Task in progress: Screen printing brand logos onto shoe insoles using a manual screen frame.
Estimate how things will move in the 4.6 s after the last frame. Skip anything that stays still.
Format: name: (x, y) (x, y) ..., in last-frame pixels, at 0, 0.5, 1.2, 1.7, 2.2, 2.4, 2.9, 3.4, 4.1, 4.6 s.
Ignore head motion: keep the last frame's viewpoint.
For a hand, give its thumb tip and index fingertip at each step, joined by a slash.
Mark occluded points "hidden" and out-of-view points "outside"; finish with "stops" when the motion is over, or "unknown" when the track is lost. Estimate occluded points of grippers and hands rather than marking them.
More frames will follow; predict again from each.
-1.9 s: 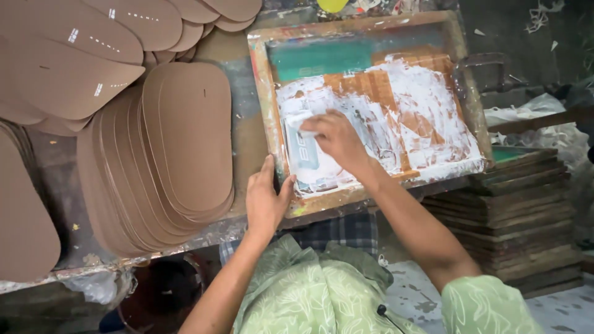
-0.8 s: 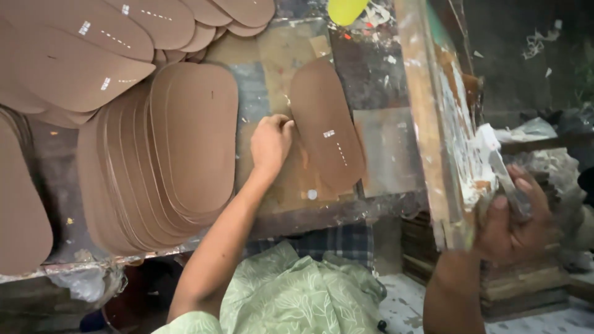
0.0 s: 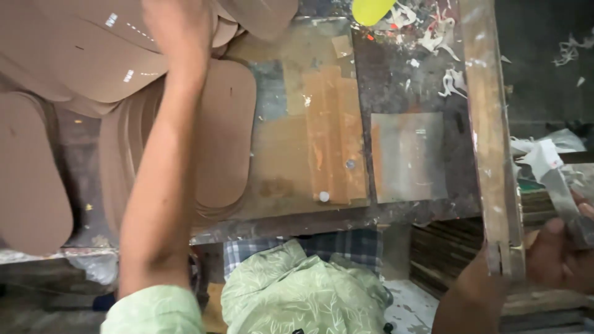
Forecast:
wooden screen printing frame: (490, 135) (482, 143) (481, 146) (397, 128) (398, 129) (401, 131) (475, 127) (495, 136) (503, 153) (412, 126)
small ink-covered squeegee: (559, 186) (540, 175) (530, 186) (347, 184) (329, 195) (345, 197) (523, 184) (559, 186) (563, 195) (382, 183)
brown insole: (260, 14) (278, 10) stops
brown insole: (221, 133) (285, 149) (332, 124) hidden hidden hidden (325, 124) (185, 9) stops
brown insole: hidden (219, 131) (219, 131) (219, 131) (219, 131) (219, 131) (219, 131) (219, 131) (321, 120) hidden
left hand: outside (329, 215)/(311, 177) (367, 217)/(358, 173) (310, 180)/(288, 159) (310, 186)/(291, 159) (316, 184)/(304, 157) (304, 122)/(296, 118) (233, 117)/(202, 87) (368, 194)/(354, 150) (325, 181)/(317, 147)
right hand: (560, 219)/(568, 206) (547, 207)/(569, 194) (534, 209)/(552, 196) (356, 201)/(346, 185) (338, 207)/(328, 190) (357, 213)/(347, 196) (530, 212)/(541, 201) (565, 214)/(582, 199) (570, 223)/(593, 213) (395, 208)/(385, 187)

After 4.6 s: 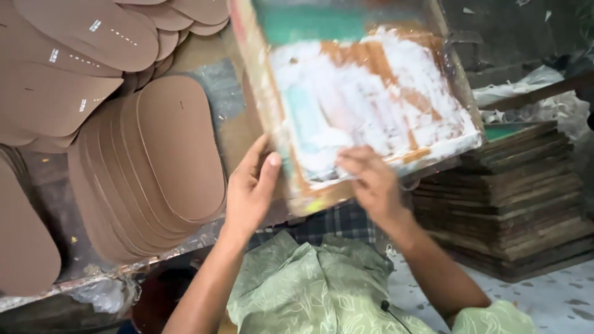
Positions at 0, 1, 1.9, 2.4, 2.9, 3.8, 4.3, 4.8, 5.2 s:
wooden screen printing frame: (355, 93) (347, 92) (428, 76) (426, 89) (434, 99) (354, 101) (359, 83) (425, 72) (434, 71)
small ink-covered squeegee: (342, 156) (321, 162) (498, 116) (490, 120) (494, 126) (289, 123) (342, 150) (489, 127) (499, 107)
brown insole: hidden hidden (75, 40) (53, 41) stops
brown insole: (180, 147) (180, 147) (180, 147) (255, 125) (285, 113) (268, 103) (255, 97) (283, 112) (9, 77)
left hand: (279, 165)/(269, 134) (280, 167)/(267, 141) (87, 89)/(28, 71) (320, 168)/(295, 134) (342, 198)/(325, 156) (281, 171)/(257, 151) (291, 165)/(280, 139) (256, 114)/(252, 110) (92, 121)/(29, 103)
right hand: (360, 177)/(344, 159) (341, 180)/(324, 166) (508, 143)/(518, 124) (501, 142)/(515, 125) (502, 148)/(518, 130) (304, 144)/(290, 131) (360, 176)/(347, 158) (501, 159)/(511, 144) (510, 141)/(512, 124)

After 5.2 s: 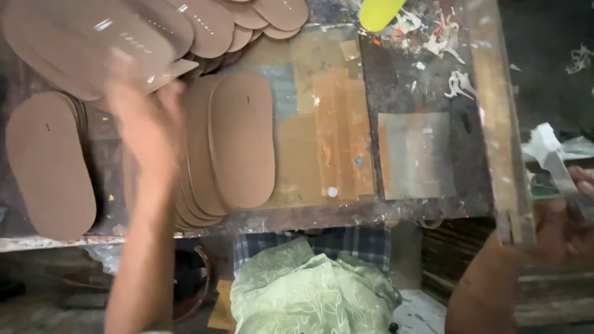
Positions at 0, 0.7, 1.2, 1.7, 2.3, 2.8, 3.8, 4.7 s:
wooden screen printing frame: (499, 121) (501, 140) (457, 121) (408, 129) (409, 124) (484, 119) (494, 132) (422, 118)
small ink-covered squeegee: (559, 169) (564, 185) (470, 169) (344, 161) (354, 187) (536, 176) (552, 172) (407, 161)
brown insole: (243, 139) (330, 102) (346, 112) hidden hidden (332, 122) (287, 6) hidden
brown insole: hidden (251, 134) (251, 134) (251, 134) (251, 134) (251, 134) (304, 138) hidden
left hand: (173, 91)/(129, 62) (373, 171)/(360, 131) (368, 188)/(362, 146) (324, 181)/(300, 155) (323, 171)/(309, 148) (312, 116)/(303, 115) (353, 201)/(333, 165) (337, 167)/(329, 138)
right hand: (563, 204)/(570, 188) (571, 210)/(593, 199) (473, 190)/(480, 168) (356, 171)/(347, 157) (367, 204)/(356, 187) (535, 202)/(548, 190) (559, 195)/(575, 181) (420, 185)/(417, 164)

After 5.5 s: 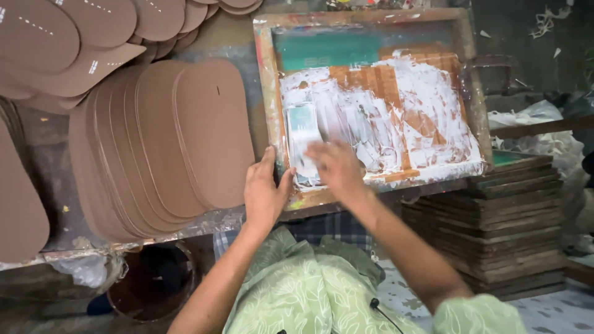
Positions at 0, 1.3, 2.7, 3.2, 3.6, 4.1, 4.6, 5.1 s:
wooden screen printing frame: (371, 107) (452, 104) (460, 123) (443, 119) (373, 114) (375, 112) (405, 110) (443, 107)
small ink-covered squeegee: (308, 150) (515, 150) (516, 160) (480, 154) (329, 183) (310, 160) (399, 162) (502, 166)
brown insole: hidden hidden (296, 86) (298, 111) (298, 111) (298, 111) (298, 111) (287, 86)
left hand: (292, 173)/(268, 150) (179, 32)/(151, 5) (344, 153)/(328, 115) (342, 203)/(330, 159) (293, 174)/(270, 157) (291, 184)/(271, 159) (304, 163)/(303, 136) (251, 84)/(250, 88)
right hand: (319, 169)/(306, 155) (524, 175)/(536, 159) (525, 182)/(543, 167) (487, 176)/(499, 159) (345, 198)/(333, 184) (317, 175)/(307, 161) (407, 184)/(408, 167) (509, 190)/(525, 173)

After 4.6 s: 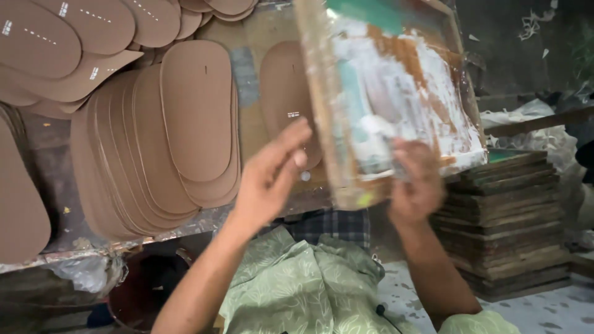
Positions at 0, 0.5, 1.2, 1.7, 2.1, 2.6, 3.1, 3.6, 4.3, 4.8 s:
wooden screen printing frame: (390, 95) (427, 89) (435, 112) (442, 117) (424, 117) (358, 108) (359, 98) (364, 90) (435, 92) (441, 100)
small ink-covered squeegee: (388, 147) (487, 143) (483, 135) (494, 142) (470, 140) (318, 171) (296, 117) (338, 155) (495, 131) (493, 127)
brown insole: (286, 102) (277, 82) (148, 17) (148, 17) (148, 17) (148, 17) (148, 17) (148, 17) hidden hidden
brown insole: hidden hidden (251, 140) (285, 83) (294, 111) hidden hidden hidden (218, 74) (64, 39)
left hand: (294, 153)/(293, 127) (241, 82)/(241, 85) (315, 198)/(288, 166) (334, 162)/(321, 123) (335, 197)/(326, 158) (282, 165)/(259, 152) (287, 172)/(262, 151) (302, 173)/(288, 143) (178, 63)/(175, 78) (229, 160)/(220, 153)
right hand: (397, 168)/(396, 150) (495, 166)/(509, 148) (491, 156)/(506, 140) (502, 164)/(519, 147) (475, 162)/(487, 145) (332, 180)/(323, 168) (308, 136)/(298, 123) (358, 173)/(346, 160) (501, 159)/(508, 148) (504, 151)/(515, 137)

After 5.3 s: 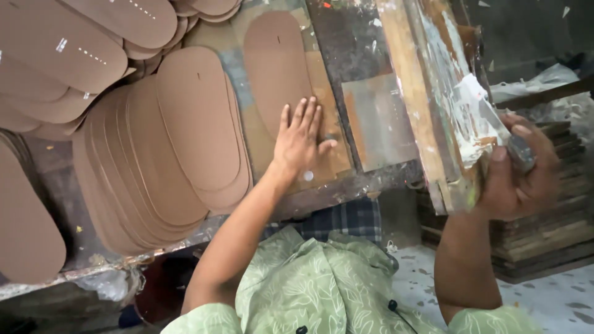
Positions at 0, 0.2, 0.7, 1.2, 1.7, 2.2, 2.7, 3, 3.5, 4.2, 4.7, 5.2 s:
wooden screen printing frame: (436, 97) (438, 101) (362, 88) (360, 92) (361, 79) (403, 65) (437, 53) (454, 77) (438, 101) (366, 93) (441, 103) (450, 98)
small ink-covered squeegee: (494, 121) (499, 122) (341, 150) (292, 108) (333, 150) (410, 112) (488, 74) (508, 105) (498, 126) (349, 154) (511, 119) (520, 112)
brown insole: (277, 76) (285, 97) hidden hidden hidden (303, 104) (23, 69) stops
brown insole: (198, 119) (198, 119) (198, 119) (198, 119) (198, 119) (198, 119) (198, 119) (212, 108) (278, 79) (284, 93) (288, 105) (287, 100)
left hand: (335, 143)/(315, 105) (344, 176)/(325, 134) (291, 159)/(279, 128) (287, 170)/(262, 149) (283, 159)/(272, 133) (269, 111)/(265, 106) (125, 126)/(115, 111) (236, 151)/(231, 144) (333, 144)/(314, 106) (289, 170)/(281, 136) (312, 157)/(324, 131) (315, 164)/(324, 142)
right hand: (506, 145)/(521, 128) (508, 146)/(524, 129) (361, 168)/(347, 152) (307, 129)/(295, 119) (354, 170)/(340, 153) unknown

